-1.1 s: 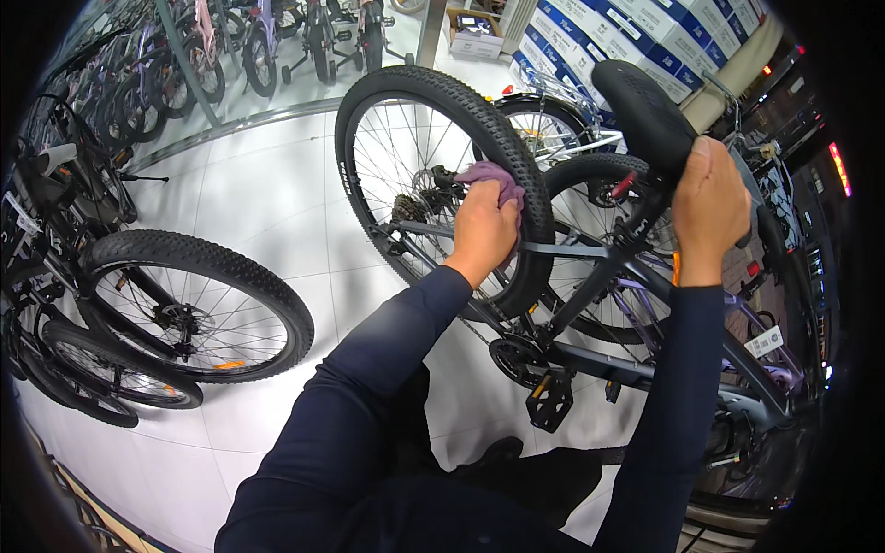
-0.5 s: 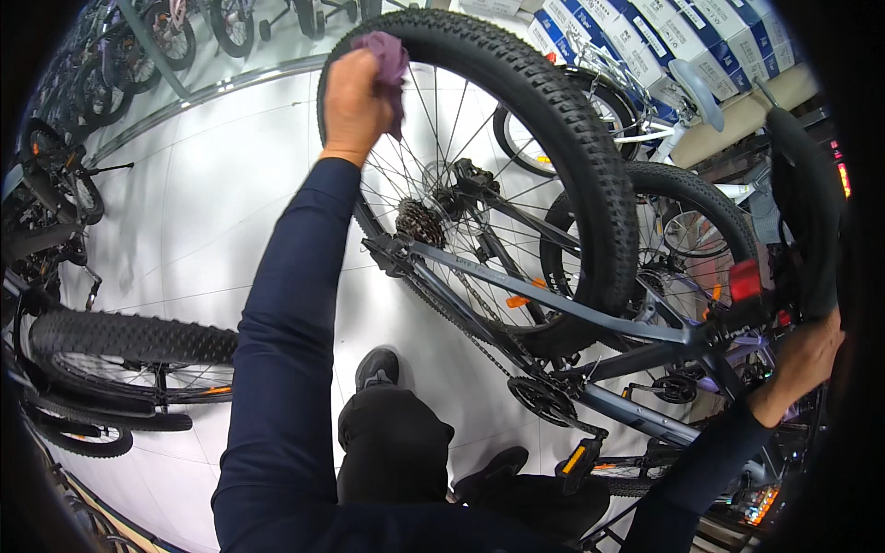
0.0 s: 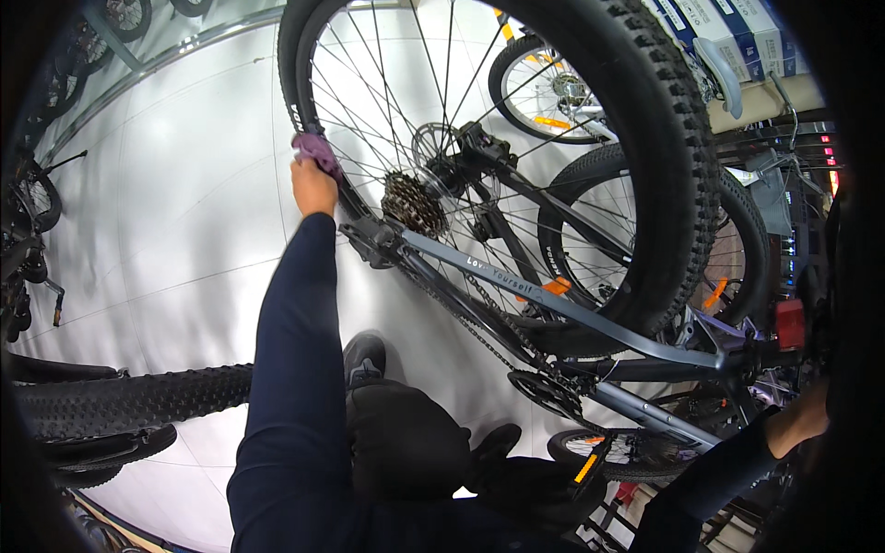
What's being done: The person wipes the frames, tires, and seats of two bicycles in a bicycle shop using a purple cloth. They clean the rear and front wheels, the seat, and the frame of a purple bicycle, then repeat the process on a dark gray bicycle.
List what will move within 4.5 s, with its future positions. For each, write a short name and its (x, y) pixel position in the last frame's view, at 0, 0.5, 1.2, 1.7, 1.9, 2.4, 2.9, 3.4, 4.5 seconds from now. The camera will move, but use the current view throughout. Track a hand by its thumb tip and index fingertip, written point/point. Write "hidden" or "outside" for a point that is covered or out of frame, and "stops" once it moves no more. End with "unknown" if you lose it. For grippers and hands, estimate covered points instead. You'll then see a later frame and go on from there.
purple cloth: (317, 152) (427, 285) (468, 320) (460, 348) (495, 333) (391, 226) (391, 345) (606, 270) (576, 220)
left hand: (320, 169)/(315, 164) (437, 290)/(437, 283) (480, 309)/(483, 306) (471, 329)/(478, 319) (494, 341)/(500, 331) (398, 252)/(397, 233) (413, 297)/(403, 287) (628, 301)/(639, 279) (595, 209)/(576, 194)

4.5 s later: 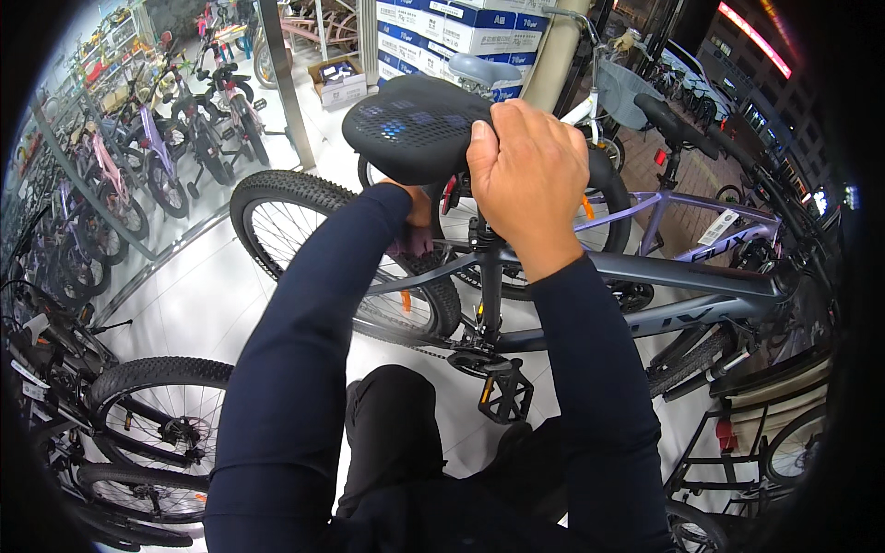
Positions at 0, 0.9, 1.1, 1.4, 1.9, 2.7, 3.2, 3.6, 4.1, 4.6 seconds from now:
purple cloth: (412, 241) (375, 239) (297, 201) (317, 227) (366, 285) (501, 341) (451, 245) (448, 243) (452, 233) (393, 229)
left hand: (414, 227)/(407, 227) (375, 204)/(367, 204) (306, 178)/(298, 177) (265, 154)/(266, 144) (340, 242)/(354, 244) (415, 271)/(407, 264) (406, 260)/(382, 269) (426, 281)/(389, 244) (409, 271)/(398, 239) (413, 274)/(383, 241)
right hand: (481, 127)/(499, 122) (512, 201)/(532, 168) (488, 203)/(509, 169) (442, 167)/(475, 153) (454, 124)/(479, 112) (510, 314)/(508, 302) (415, 193)/(414, 202) (415, 194)/(410, 206) (415, 201)/(412, 211) (398, 198)/(392, 210)

